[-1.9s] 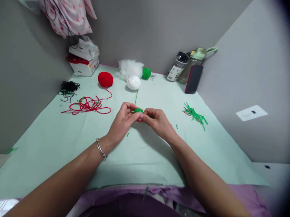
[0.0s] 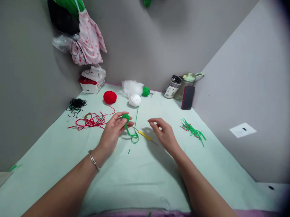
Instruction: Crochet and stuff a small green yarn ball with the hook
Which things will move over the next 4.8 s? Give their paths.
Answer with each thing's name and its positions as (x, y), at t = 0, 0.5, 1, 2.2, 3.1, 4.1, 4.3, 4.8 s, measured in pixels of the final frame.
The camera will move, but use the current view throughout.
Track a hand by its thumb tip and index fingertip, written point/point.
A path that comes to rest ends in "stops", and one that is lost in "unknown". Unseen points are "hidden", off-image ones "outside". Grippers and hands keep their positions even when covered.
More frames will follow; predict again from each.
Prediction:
small green crocheted ball: (126, 118) (129, 119) (130, 124) (129, 122) (132, 125) (133, 128) (128, 121) (137, 124)
yellow-handled crochet hook: (145, 136) (146, 131) (148, 144) (147, 160) (151, 142) (143, 145) (145, 163) (153, 149)
left hand: (131, 118)/(129, 115) (132, 120)/(132, 114) (135, 124)/(133, 121) (132, 123)/(130, 119) (136, 127)/(137, 120) (134, 131)/(138, 127) (129, 122)/(131, 118) (139, 127)/(141, 122)
right hand: (148, 125)/(145, 125) (149, 134)/(147, 135) (139, 133)/(137, 139) (137, 150)/(133, 156) (142, 134)/(139, 138) (134, 140)/(135, 144) (133, 160)/(127, 170) (155, 133)/(149, 130)

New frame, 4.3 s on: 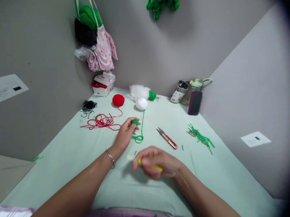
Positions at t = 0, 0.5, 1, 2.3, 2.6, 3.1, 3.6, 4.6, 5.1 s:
small green crocheted ball: (135, 123) (144, 126) (155, 131) (155, 131) (155, 131) (155, 131) (150, 126) (147, 132) (149, 136)
yellow-handled crochet hook: (151, 165) (159, 152) stops
small tuft of white stuffing: hidden hidden hidden (131, 86) (129, 80) (136, 97) (134, 123) (140, 133) (150, 132)
left hand: (137, 124)/(139, 121) (146, 129)/(148, 125) (141, 93)/(140, 90) (134, 80)/(133, 82) (131, 74)/(128, 76) (140, 88)/(141, 92) (142, 119)/(143, 121) (145, 135)/(146, 130) (151, 133)/(156, 131)
right hand: (141, 159)/(135, 168) (162, 136)/(156, 133) (154, 100)/(150, 102) (131, 93)/(132, 91) (136, 88)/(135, 86) (160, 114)/(149, 114) (156, 126)/(153, 129) (151, 133)/(152, 144) (144, 139)/(153, 146)

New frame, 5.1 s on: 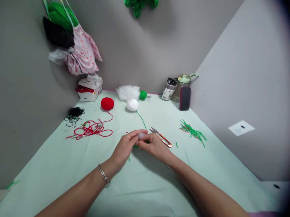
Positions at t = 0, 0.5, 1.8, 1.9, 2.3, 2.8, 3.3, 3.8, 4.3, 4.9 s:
small green crocheted ball: (141, 139) (140, 129) (138, 132) (139, 132) (136, 134) (138, 132) (137, 133) (137, 133) (139, 134) (136, 133)
small tuft of white stuffing: (141, 136) (132, 128) (137, 140) (138, 143) (134, 143) (138, 140) (137, 141) (139, 143) (142, 136) (139, 140)
left hand: (142, 136)/(147, 133) (135, 127)/(133, 126) (141, 134)/(138, 131) (141, 133)/(138, 132) (139, 135)/(138, 131) (142, 133)/(139, 132) (142, 135)/(137, 132) (141, 134)/(138, 132) (141, 133)/(140, 133) (141, 134)/(137, 132)
right hand: (136, 144)/(145, 150) (142, 132)/(142, 140) (140, 133)/(147, 143) (140, 135)/(149, 143) (139, 143)/(145, 147) (142, 135)/(146, 143) (140, 134)/(146, 144) (142, 138)/(146, 144) (142, 135)/(148, 142) (140, 135)/(143, 144)

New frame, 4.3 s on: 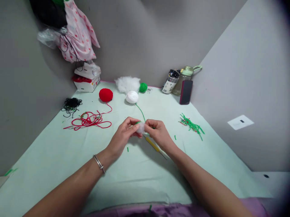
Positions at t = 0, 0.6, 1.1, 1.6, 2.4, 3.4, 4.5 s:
small tuft of white stuffing: (141, 128) (138, 131) (136, 133) (138, 130) (137, 132) hidden hidden
left hand: (140, 124)/(139, 125) (140, 126)/(136, 123) (139, 126)/(134, 124) (140, 125)/(136, 126) (137, 126)/(134, 127) (141, 127)/(134, 126) (142, 123)/(142, 125)
right hand: (141, 126)/(147, 134) (139, 126)/(142, 136) (140, 130)/(139, 138) (139, 128)/(143, 136) (144, 126)/(149, 131) (139, 131)/(138, 139) (138, 126)/(145, 131)

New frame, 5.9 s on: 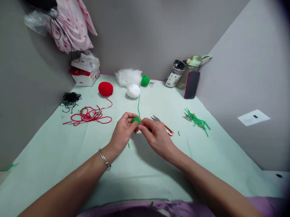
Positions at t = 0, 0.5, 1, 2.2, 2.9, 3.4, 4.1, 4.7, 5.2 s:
small green crocheted ball: (136, 121) (137, 119) (137, 124) (139, 125) (137, 119) (127, 112) (124, 114) (131, 118) (134, 120)
yellow-handled crochet hook: (154, 141) (154, 141) (154, 141) (154, 141) (154, 141) (154, 141) (158, 141) (151, 140) (147, 140)
left hand: (140, 121)/(137, 119) (141, 120)/(136, 118) (140, 123)/(134, 123) (143, 124)/(135, 125) (139, 120)/(138, 115) (131, 113)/(124, 110) (128, 114)/(129, 110) (134, 119)/(136, 114) (137, 119)/(140, 119)
right hand: (139, 126)/(138, 133) (138, 122)/(142, 130) (140, 127)/(142, 130) (141, 123)/(145, 129) (139, 127)/(142, 134) (148, 116)/(146, 114) (148, 133)/(147, 134) (140, 130)/(131, 130) (138, 132)/(136, 136)

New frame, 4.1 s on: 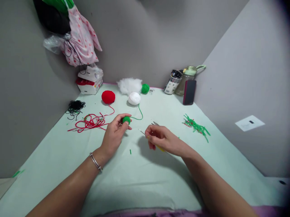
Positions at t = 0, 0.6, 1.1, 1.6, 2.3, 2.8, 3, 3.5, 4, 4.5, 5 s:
small green crocheted ball: (126, 121) (133, 125) (135, 126) (130, 121) (135, 124) (135, 123) (133, 122) (138, 125) (138, 126) (136, 129) (136, 126)
yellow-handled crochet hook: (158, 146) (152, 145) (148, 145) (154, 162) (158, 142) (158, 149) (158, 151) (152, 133) (150, 137) (160, 136) (171, 135)
left hand: (130, 121)/(131, 117) (136, 125)/(137, 121) (139, 125)/(141, 126) (134, 120)/(132, 118) (139, 124)/(135, 122) (136, 125)/(137, 120) (134, 123)/(133, 118) (140, 124)/(133, 123) (141, 126)/(141, 124) (139, 132)/(139, 129) (140, 130)/(141, 124)
right hand: (149, 139)/(148, 140) (141, 136)/(133, 136) (140, 138)/(137, 141) (139, 151)/(129, 156) (143, 130)/(138, 134) (141, 134)/(136, 139) (143, 146)/(135, 152) (138, 132)/(144, 132) (143, 127)/(144, 134) (138, 139)/(142, 147) (158, 119)/(153, 124)

